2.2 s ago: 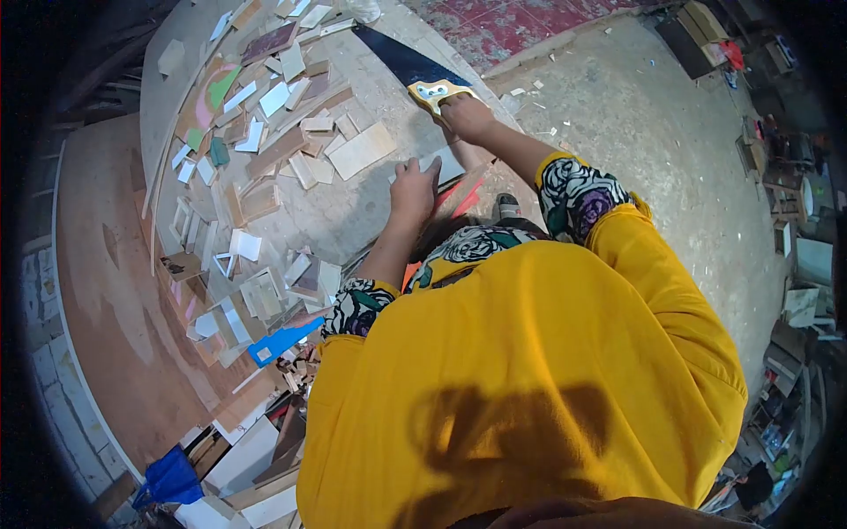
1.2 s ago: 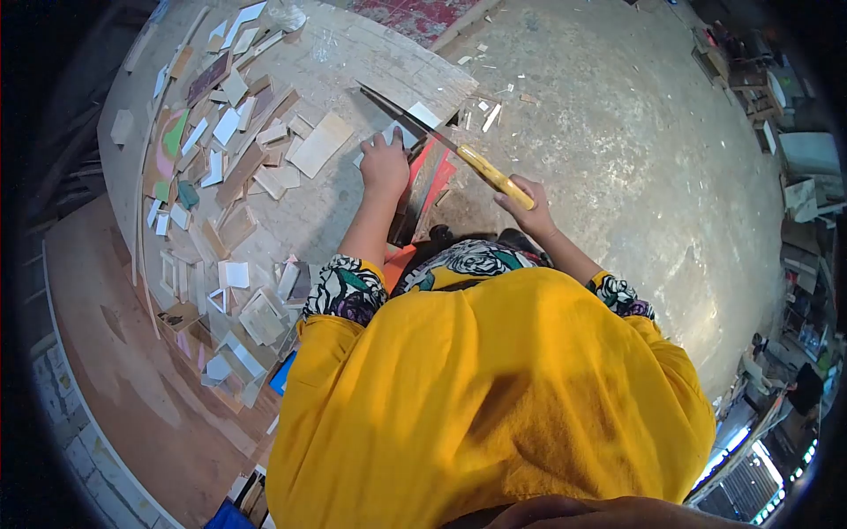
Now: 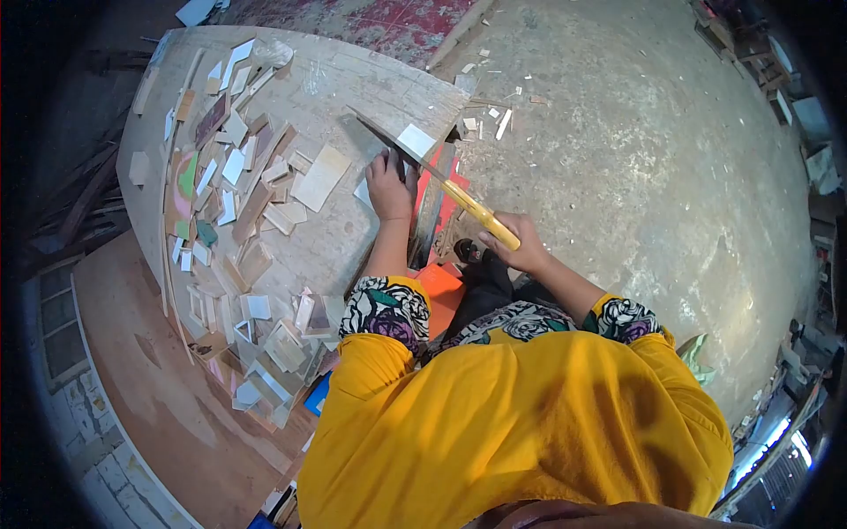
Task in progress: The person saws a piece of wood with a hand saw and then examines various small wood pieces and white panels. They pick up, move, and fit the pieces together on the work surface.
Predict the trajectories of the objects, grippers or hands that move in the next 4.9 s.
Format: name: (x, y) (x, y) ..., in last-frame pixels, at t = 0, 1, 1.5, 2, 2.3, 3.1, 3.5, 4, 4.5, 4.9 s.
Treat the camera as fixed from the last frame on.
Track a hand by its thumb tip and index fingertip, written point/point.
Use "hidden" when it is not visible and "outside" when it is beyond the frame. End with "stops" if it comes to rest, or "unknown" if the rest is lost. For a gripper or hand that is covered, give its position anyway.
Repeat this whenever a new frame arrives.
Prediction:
hand saw with yellow handle: (437, 177) (425, 160) (433, 162) (432, 164) (429, 166) (428, 166) (414, 155) (412, 157) (445, 179) (437, 173)
light plywood rectangle: (322, 177) (322, 177) (322, 177) (313, 192) stops
left hand: (411, 167)/(395, 152) (413, 166)/(394, 149) (409, 164)/(392, 149) (356, 161)/(335, 149) (405, 160)/(388, 145) (405, 163)/(396, 150) (417, 160)/(397, 146) (418, 162)/(399, 150) (402, 158)/(397, 147) (404, 162)/(399, 149)
right hand: (483, 236)/(493, 232) (474, 212)/(480, 214) (485, 212)/(496, 215) (483, 215)/(496, 218) (481, 216)/(494, 219) (476, 223)/(479, 219) (463, 210)/(469, 207) (461, 216)/(464, 205) (492, 236)/(497, 233) (485, 234)/(486, 227)

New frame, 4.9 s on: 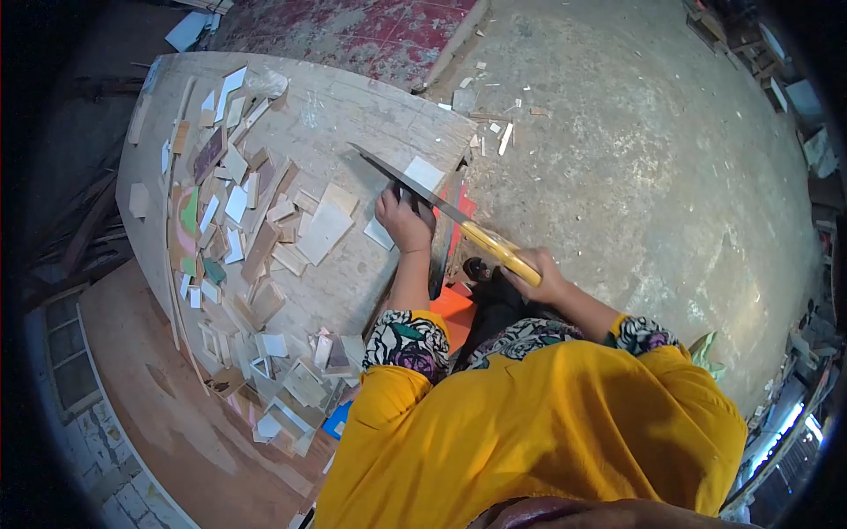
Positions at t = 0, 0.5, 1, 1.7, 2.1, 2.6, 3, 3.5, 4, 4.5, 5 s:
hand saw with yellow handle: (450, 213) (428, 196) (435, 199) (462, 217) (471, 224) (457, 215) (441, 200) (468, 227) (443, 202) stops
right hand: (502, 274)/(502, 266) (481, 249)/(489, 248) (487, 253)/(496, 256) (516, 277)/(519, 274) (526, 287)/(530, 284) (508, 279)/(513, 275) (491, 266)/(494, 260) (519, 290)/(523, 287) (496, 260)/(499, 256) stops

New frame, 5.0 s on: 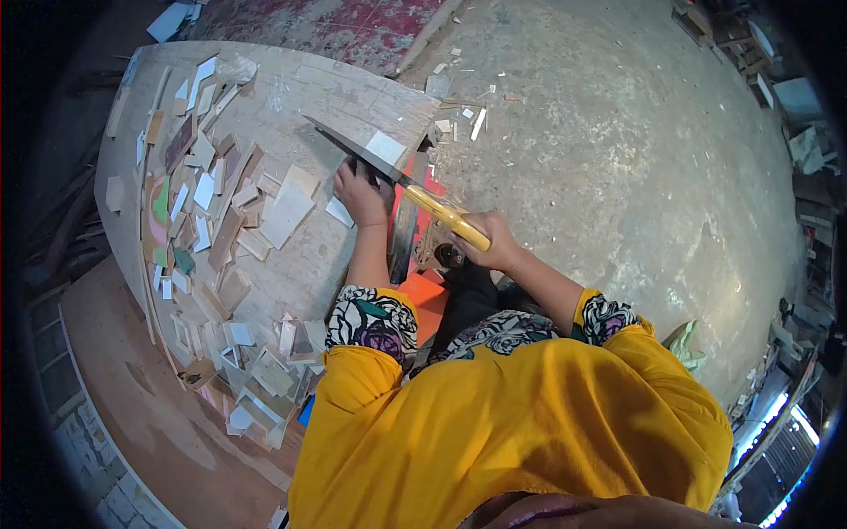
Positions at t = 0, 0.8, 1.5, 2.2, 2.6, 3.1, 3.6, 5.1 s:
hand saw with yellow handle: (398, 180) (431, 196) (402, 177) (430, 196) (442, 210) (408, 184) (423, 203) (403, 180)
right hand: (453, 240)/(457, 232) (485, 257)/(489, 252) (457, 236)/(458, 228) (486, 259)/(488, 253) (499, 273)/(507, 271) (461, 242)/(465, 237) (476, 268)/(478, 262) (456, 236)/(467, 240)

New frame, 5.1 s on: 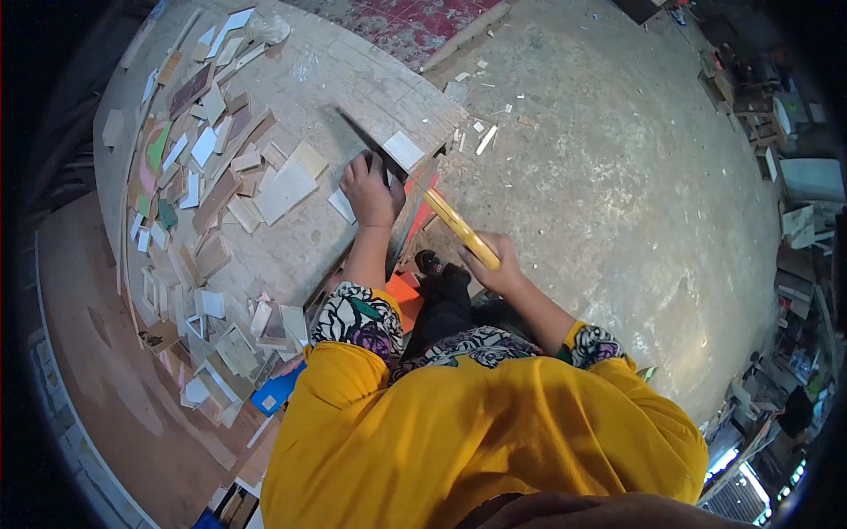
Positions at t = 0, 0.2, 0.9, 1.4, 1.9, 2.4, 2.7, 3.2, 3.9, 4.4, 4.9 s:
hand saw with yellow handle: (420, 184) (434, 204) (424, 192) (439, 210) (435, 207) (439, 207) (435, 201) (443, 210) (398, 167) (385, 82) (338, 75)
white rectangular panel: (375, 177) (374, 177) (376, 176) (375, 177) (376, 177) (375, 175) (373, 174) (373, 174) (359, 190) (364, 183) (364, 180)
left hand: (393, 180)/(377, 155) (393, 178)/(379, 154) (393, 179)/(380, 156) (394, 179)/(380, 153) (393, 178)/(380, 154) (393, 177)/(379, 154) (392, 175)/(377, 156) (392, 177)/(379, 154) (395, 177)/(379, 153) (399, 175)/(364, 137) (395, 179)/(356, 135)
right hand: (460, 250)/(470, 256) (475, 272)/(478, 268) (465, 260)/(474, 265) (478, 279)/(482, 278) (474, 277)/(477, 272) (481, 278)/(483, 271) (477, 272)/(476, 260) (484, 275)/(486, 269) (443, 233)/(443, 222) (434, 136)/(430, 122) (414, 173)/(404, 149)

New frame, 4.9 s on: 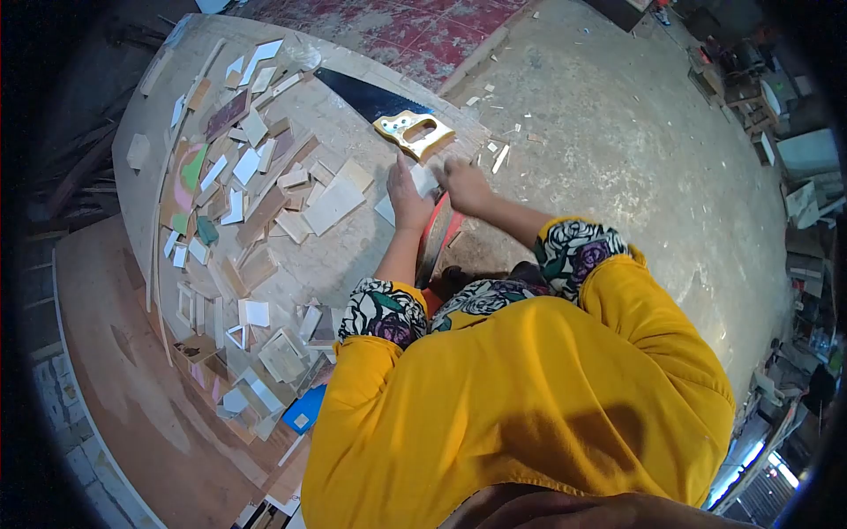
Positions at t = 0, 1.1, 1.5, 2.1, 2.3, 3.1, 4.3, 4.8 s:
white rectangular panel: (406, 192) (407, 191) (407, 171) (396, 183) (391, 179) (405, 197) (308, 291) (283, 251)
light plywood rectangle: (333, 205) (333, 205) (333, 205) (333, 205) (333, 205) (333, 205) (305, 214) (289, 236)
left hand: (432, 191)/(398, 152) (428, 191)/(403, 167) (423, 178)/(387, 160) (373, 174)/(387, 157) (355, 176)/(382, 152) (372, 186)/(396, 168) (275, 311)/(289, 273) (257, 242)/(269, 217)
right hand: (448, 184)/(438, 164) (452, 173)/(435, 160) (403, 165)/(390, 162) (379, 144)/(377, 149) (363, 109)/(367, 117) (393, 156)/(391, 157) (319, 209)/(312, 197) (314, 238)/(310, 222)

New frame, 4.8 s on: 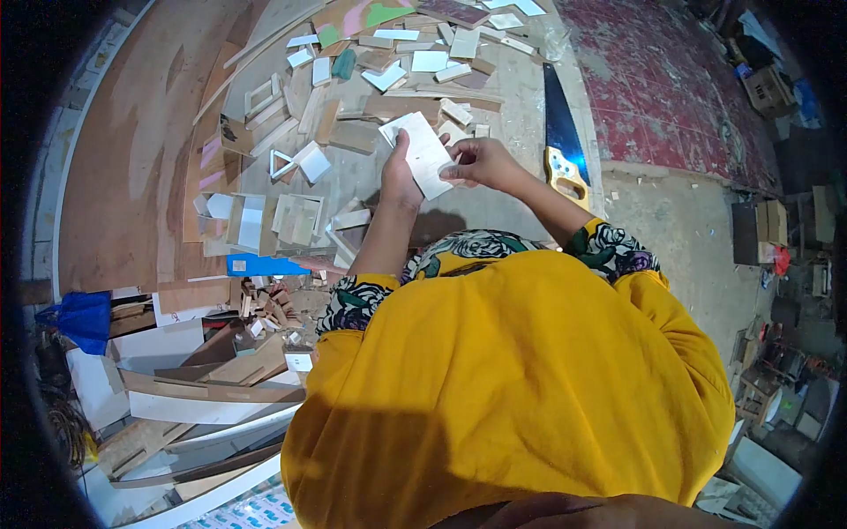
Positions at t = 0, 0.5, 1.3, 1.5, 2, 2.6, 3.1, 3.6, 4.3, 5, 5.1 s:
white rectangular panel: (408, 159) (444, 140) hidden hidden hidden hidden (473, 104) (498, 104) (497, 152) (489, 161) hidden
light plywood rectangle: (423, 153) (467, 132) (513, 134) (511, 129) (507, 132) (490, 109) (498, 91) (523, 92) (520, 139) (509, 148) (506, 153)
left hand: (400, 130)/(426, 124) (406, 111)/(451, 92) (452, 104)/(497, 91) (451, 96)/(498, 90) (459, 100)/(503, 102) (424, 88)/(469, 80) (454, 76)/(459, 64) (528, 133)/(491, 64) (503, 145)/(486, 91) (491, 155)/(478, 117) (484, 154)/(488, 133)
right hand: (445, 180)/(449, 163) (488, 179)/(458, 112) (519, 181)/(479, 107) (517, 176)/(483, 96) (488, 121)/(477, 110) (504, 161)/(480, 106) (528, 153)/(508, 109) (524, 162)/(501, 100) (530, 155)/(508, 100) (514, 179)/(488, 128) (512, 183)/(486, 137)

